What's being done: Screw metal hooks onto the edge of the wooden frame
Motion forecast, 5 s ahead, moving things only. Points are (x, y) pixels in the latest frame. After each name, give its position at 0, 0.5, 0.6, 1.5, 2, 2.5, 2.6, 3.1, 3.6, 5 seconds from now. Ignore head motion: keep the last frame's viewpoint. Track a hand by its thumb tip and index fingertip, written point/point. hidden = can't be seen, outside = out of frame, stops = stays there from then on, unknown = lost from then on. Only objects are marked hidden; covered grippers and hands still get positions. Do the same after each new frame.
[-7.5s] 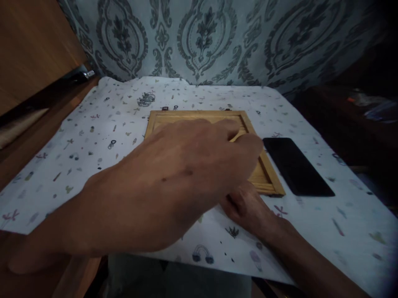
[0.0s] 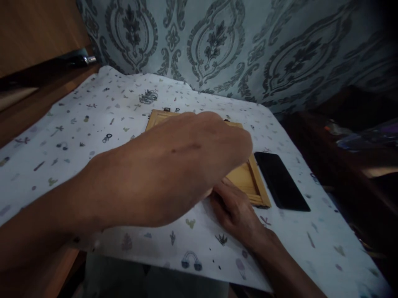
left hand: (238, 161)/(231, 180) (246, 170)/(233, 186) (245, 172)/(235, 187) (299, 133)/(297, 163) (304, 144)/(306, 166) (298, 146)/(303, 169) (302, 147)/(304, 171) (297, 144)/(300, 165) (294, 143)/(297, 165) (298, 141)/(302, 166)
right hand: (246, 196)/(227, 189) (244, 195)/(227, 191) (244, 195)/(227, 190) (243, 195)/(226, 187) (243, 195)/(226, 188) (230, 208)/(227, 190) (221, 219)/(226, 189) (207, 212)/(223, 189) (213, 204)/(224, 189) (218, 202)/(224, 189)

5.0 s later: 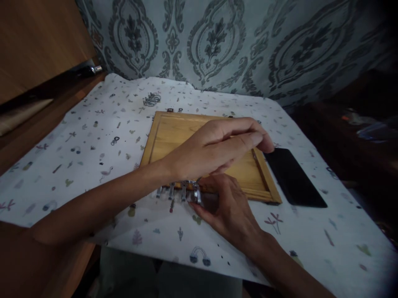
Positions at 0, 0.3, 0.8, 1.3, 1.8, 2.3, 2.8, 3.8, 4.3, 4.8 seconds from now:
small screwdriver: hidden hidden hidden hidden (211, 173) (214, 174) (218, 169) (228, 174) (232, 173) (234, 172)
left hand: (298, 134)/(304, 158) (297, 136)/(309, 159) (285, 130)/(293, 141) (305, 134)/(311, 151) (311, 132)/(308, 153) (315, 117)/(300, 150) (310, 107)/(291, 140) (319, 125)/(300, 159) (320, 128)/(301, 159) (327, 121)/(299, 150)
right hand: (224, 200)/(230, 186) (221, 203)/(230, 186) (222, 203)/(231, 172) (222, 202)/(229, 180) (222, 202)/(228, 178) (220, 202)/(225, 172) (216, 205)/(228, 167) (216, 205)/(227, 179) (215, 205)/(226, 178) (215, 205)/(227, 170)

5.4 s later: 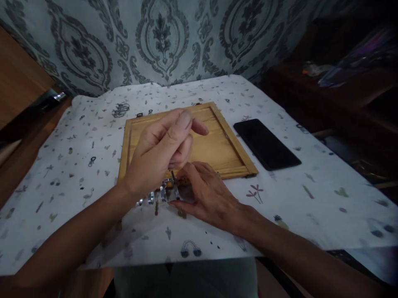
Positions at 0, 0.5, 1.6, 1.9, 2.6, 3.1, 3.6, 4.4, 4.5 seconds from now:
small screwdriver: (172, 174) (168, 177) (167, 177) (168, 177) (169, 177) (169, 178) (170, 180) (160, 181) (161, 180)
left hand: (230, 107)/(232, 136) (222, 105)/(234, 140) (227, 107)/(229, 140) (227, 118)/(236, 141) (238, 117)/(237, 140) (234, 117)/(238, 144) (240, 115)/(241, 145) (224, 104)/(229, 142) (226, 108)/(229, 144)
right hand: (197, 203)/(199, 169) (199, 202)/(198, 166) (199, 203)/(199, 168) (199, 201)/(204, 179) (200, 201)/(205, 178) (200, 202)/(204, 178) (200, 201)/(205, 181) (201, 200)/(199, 165) (200, 200)/(200, 168)

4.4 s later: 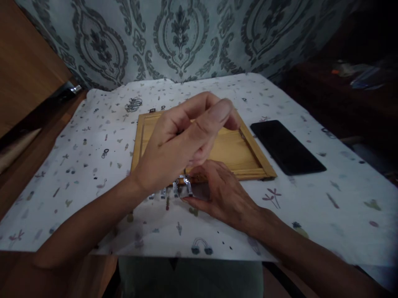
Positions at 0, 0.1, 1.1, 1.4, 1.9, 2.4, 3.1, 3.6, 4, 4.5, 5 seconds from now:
small screwdriver: (185, 172) (185, 172) (191, 175) (193, 175) (188, 172) (182, 168) (178, 165) (175, 168) (175, 169) hidden hidden
left hand: (262, 95)/(263, 136) (263, 100)/(262, 139) (261, 110)/(261, 131) (270, 102)/(269, 138) (294, 120)/(288, 149) (254, 90)/(271, 127) (252, 90)/(264, 127) (251, 89)/(262, 129) (250, 94)/(261, 131) (253, 93)/(266, 128) (253, 97)/(264, 131)
right hand: (213, 197)/(214, 162) (212, 197)/(214, 164) (211, 200)/(218, 176) (212, 199)/(219, 177) (212, 197)/(219, 180) (213, 196)/(215, 159) (215, 196)/(219, 154) (220, 192)/(222, 154) (219, 192)/(220, 156) (220, 191)/(219, 159) (219, 192)/(216, 166)

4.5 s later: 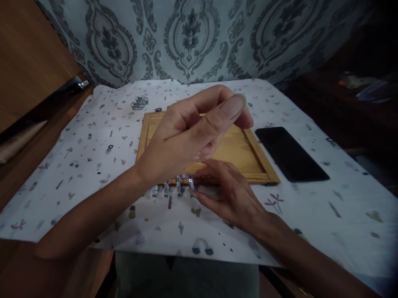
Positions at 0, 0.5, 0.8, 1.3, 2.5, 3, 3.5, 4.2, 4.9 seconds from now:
small screwdriver: hidden hidden hidden hidden hidden (195, 170) (195, 170) (195, 172) (188, 160)
left hand: (270, 96)/(281, 131) (270, 99)/(279, 134) (270, 103)/(278, 135) (270, 105)/(279, 141) (283, 124)/(286, 151) (281, 107)/(279, 139) (268, 107)/(267, 131) (280, 113)/(280, 142) (257, 70)/(276, 106)
right hand: (224, 192)/(225, 159) (222, 192)/(221, 166) (220, 194)/(221, 168) (220, 193)/(220, 172) (218, 191)/(223, 181) (218, 193)/(221, 174) (218, 192)/(220, 165) (218, 192)/(222, 177) (219, 193)/(221, 164)

